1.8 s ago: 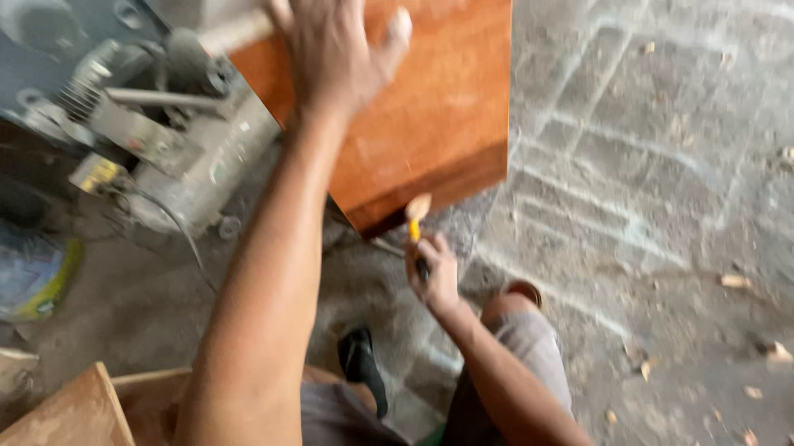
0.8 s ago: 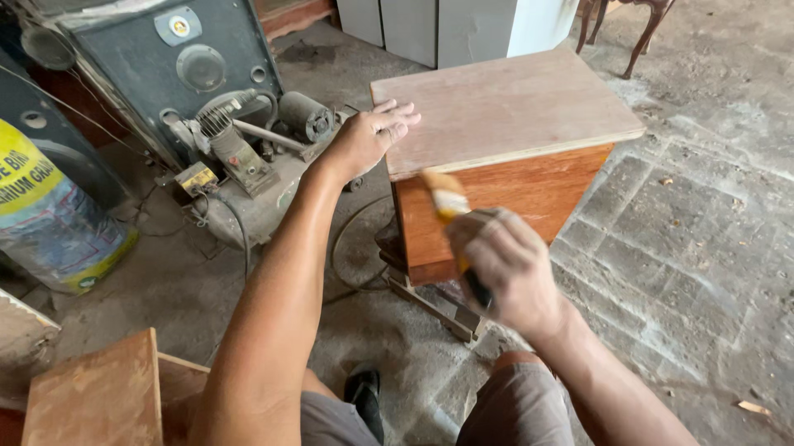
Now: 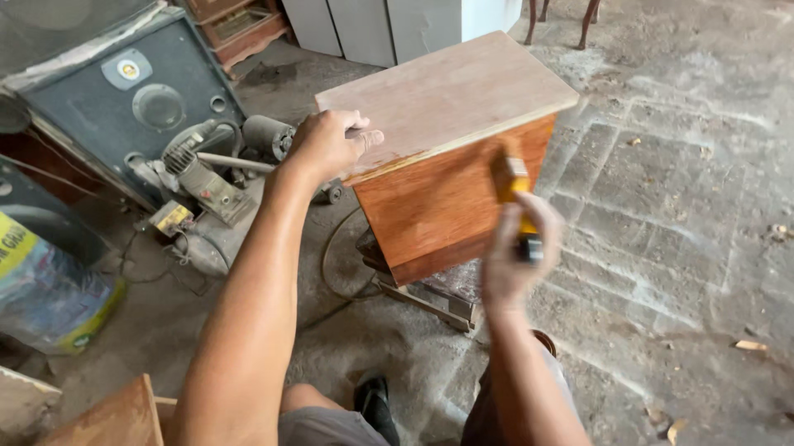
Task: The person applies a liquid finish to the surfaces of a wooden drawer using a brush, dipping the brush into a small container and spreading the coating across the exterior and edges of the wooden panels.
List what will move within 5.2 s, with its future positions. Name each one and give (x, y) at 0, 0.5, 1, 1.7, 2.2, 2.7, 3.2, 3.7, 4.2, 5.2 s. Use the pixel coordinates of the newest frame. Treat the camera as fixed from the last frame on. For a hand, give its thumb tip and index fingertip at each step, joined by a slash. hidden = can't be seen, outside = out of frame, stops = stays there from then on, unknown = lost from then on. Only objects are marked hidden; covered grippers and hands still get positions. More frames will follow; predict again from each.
wooden drawer with metal slides: (447, 159) (449, 158) (442, 196) (442, 196) (442, 196) (457, 153) (460, 155) (471, 152) (454, 153) (455, 156)
yellow-handled paintbrush: (516, 196) (473, 185) (577, 341) (560, 372) (619, 296) (541, 178) (521, 185) (424, 227) (579, 170) (599, 152)
left hand: (369, 140)/(363, 125) (375, 138)/(371, 121) (489, 297)/(494, 277) (530, 323)/(536, 300) (493, 241)/(481, 200) (433, 130)/(399, 71) (422, 125)/(396, 66) (398, 95)/(396, 59) (443, 143)/(423, 98) (487, 164)/(441, 131)
right hand: (501, 206)/(509, 196) (486, 211)/(495, 197) (574, 343)/(578, 338) (565, 374)/(569, 373) (625, 314)/(630, 306) (537, 203)/(541, 192) (506, 213)/(505, 202) (458, 245)/(448, 227) (582, 184)/(586, 174) (624, 158)/(617, 149)

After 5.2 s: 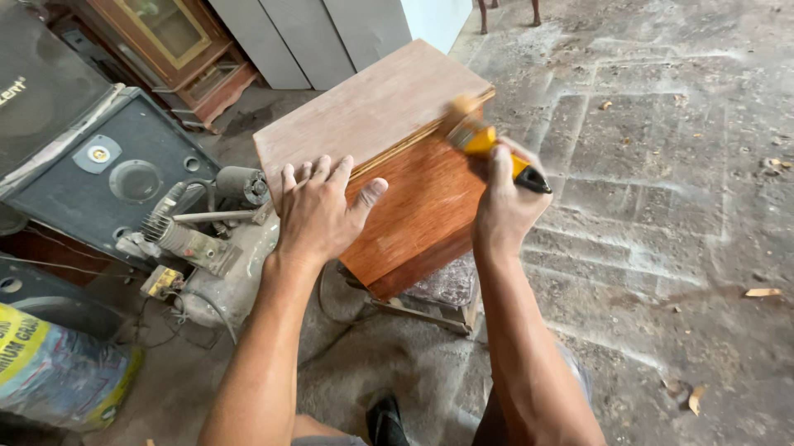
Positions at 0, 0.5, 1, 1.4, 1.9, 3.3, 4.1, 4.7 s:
wooden drawer with metal slides: (387, 171) (381, 173) (380, 167) (385, 167) (387, 171) (436, 165) (375, 222) (373, 202)
yellow-handled paintbrush: (490, 145) (483, 149) (478, 161) (539, 182) (512, 92) (465, 229) (468, 282) (449, 273)
left hand: (380, 183)/(345, 157) (372, 182)/(340, 157) (326, 153)/(309, 123) (365, 122)/(328, 103) (270, 192)/(255, 205) (411, 264)/(391, 234) (377, 269)/(308, 252) (417, 264)/(335, 252)
right hand: (511, 146)/(508, 138) (489, 160)/(489, 159) (480, 168)/(481, 159) (562, 187)/(558, 180) (477, 63)/(493, 84) (435, 193)/(444, 205) (436, 283)/(453, 275) (432, 271)/(433, 260)

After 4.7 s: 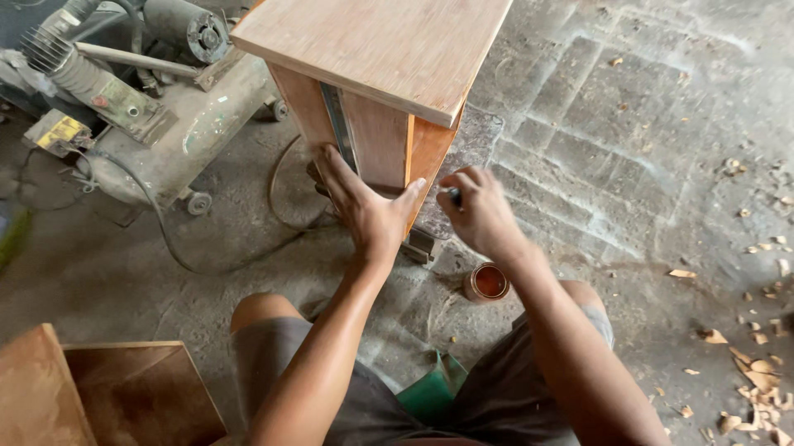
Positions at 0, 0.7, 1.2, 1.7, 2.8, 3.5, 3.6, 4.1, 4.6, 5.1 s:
wooden drawer with metal slides: (372, 93) (413, 115) (424, 120) (434, 124) (412, 21) (423, 27) (425, 28) (424, 38) (425, 41) (419, 59)
yellow-handled paintbrush: (457, 201) (543, 256) (504, 288) (543, 320) (512, 67) hidden hidden hidden hidden (432, 160)
left hand: (423, 184)/(328, 148) (423, 117)/(356, 64) unknown
right hand: (438, 195)/(441, 183) (548, 255)/(553, 248) (500, 288)/(504, 283) (558, 326)/(559, 326) (496, 59)/(506, 75) (435, 43)/(437, 29) (420, 63)/(419, 35) (386, 139)/(388, 100) (411, 125)/(415, 107) (411, 143)/(414, 141)

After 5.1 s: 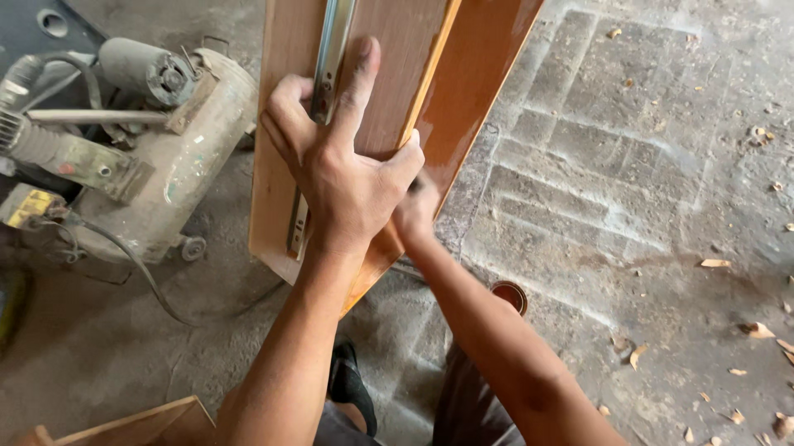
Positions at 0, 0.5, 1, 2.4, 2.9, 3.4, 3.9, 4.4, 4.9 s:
wooden drawer with metal slides: (378, 105) (375, 102) (361, 105) (353, 102) (350, 98) (370, 99) (375, 103) (382, 85) (388, 69)
yellow-handled paintbrush: (414, 187) (416, 206) (418, 226) (447, 188) (451, 180) (456, 173) (461, 165) (501, 52) (476, 24)
left hand: (407, 139)/(369, 58) (409, 142)/(364, 59) (407, 125)/(357, 49) (413, 108)/(362, 20) (412, 111)/(366, 14) (419, 113)/(378, 18) (416, 114)/(379, 20) (415, 121)/(381, 27) (412, 127)/(382, 32)
right hand: (389, 172)/(392, 168) (391, 187)/(393, 168) (419, 212)/(418, 210) (436, 194)/(433, 186) (372, 191)/(375, 158) (384, 143)/(394, 116) (449, 178)/(436, 172) (500, 40)/(491, 31) (469, 49)/(469, 31)

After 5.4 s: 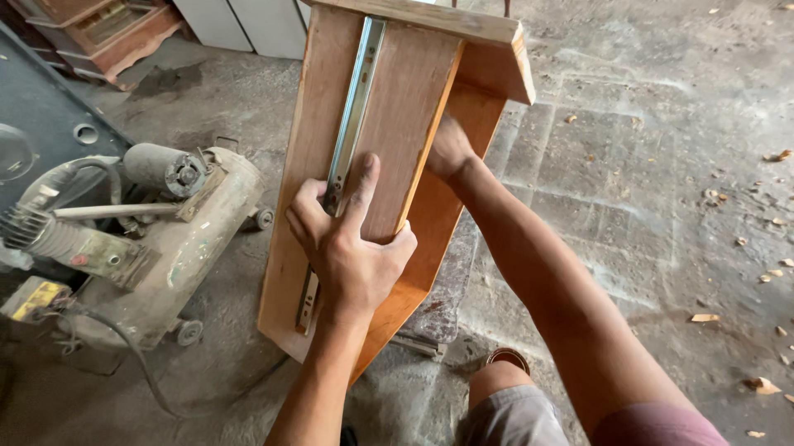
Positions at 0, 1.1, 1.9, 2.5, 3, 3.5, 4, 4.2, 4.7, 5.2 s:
wooden drawer with metal slides: (391, 180) (389, 209) (367, 225) (349, 198) (395, 149) (334, 213) (282, 238) (301, 215) outside (239, 416)
yellow-handled paintbrush: hidden (425, 182) (529, 204) (521, 140) (531, 116) (558, 152) (564, 81) (595, 88) (553, 144) (544, 158)
left hand: (399, 225)/(373, 160) (372, 278)/(333, 223) (343, 297)/(295, 249) (322, 247)/(275, 194) (418, 178)/(400, 107) (281, 275)/(245, 213) (239, 276)/(209, 256) (271, 246)/(236, 223) (353, 417)/(306, 313) outside/(245, 390)
right hand: (404, 140)/(403, 126) (426, 188)/(432, 176) (534, 192)/(525, 197) (521, 110)/(529, 132) (523, 142)/(518, 133) (532, 137)/(532, 123) (493, 90)/(481, 88) (526, 84)/(520, 86) (527, 150)/(523, 139) (534, 157)/(533, 146)

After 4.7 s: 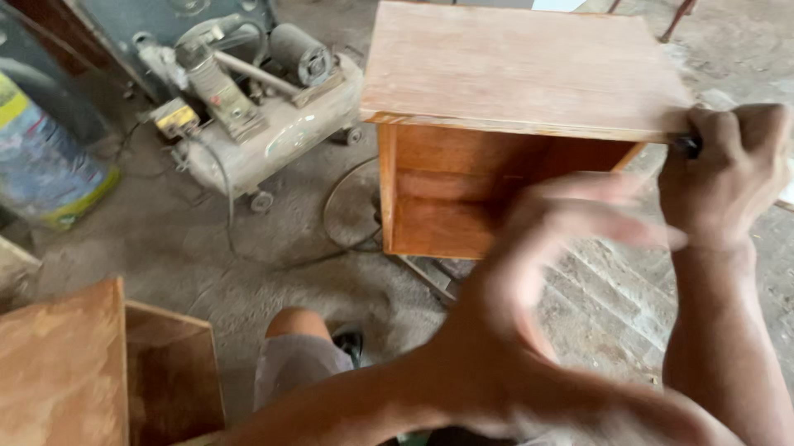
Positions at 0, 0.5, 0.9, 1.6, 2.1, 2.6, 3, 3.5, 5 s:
wooden drawer with metal slides: (509, 136) (487, 198) (454, 229) (526, 132) (525, 132) (527, 143) (538, 142) (516, 123) (565, 159)
yellow-handled paintbrush: (732, 155) (705, 170) (684, 175) (652, 183) (610, 289) (609, 369) (766, 313) (472, 71) (681, 116)
left hand: (537, 250)/(502, 177) (494, 295)/(449, 204) (515, 316)/(455, 203) (408, 187)/(383, 144) (446, 197)/(412, 159) (456, 198)/(407, 122) (410, 88)/(396, 26) (412, 134)/(390, 100) (489, 84)/(487, 96)
right hand: (697, 152)/(701, 139) (695, 165)/(700, 154) (599, 236)/(607, 227) (622, 172)/(634, 173) (595, 282)/(604, 286) (619, 361)/(620, 365) (757, 332)/(767, 334) (426, 100)/(456, 70) (743, 122)/(716, 123)

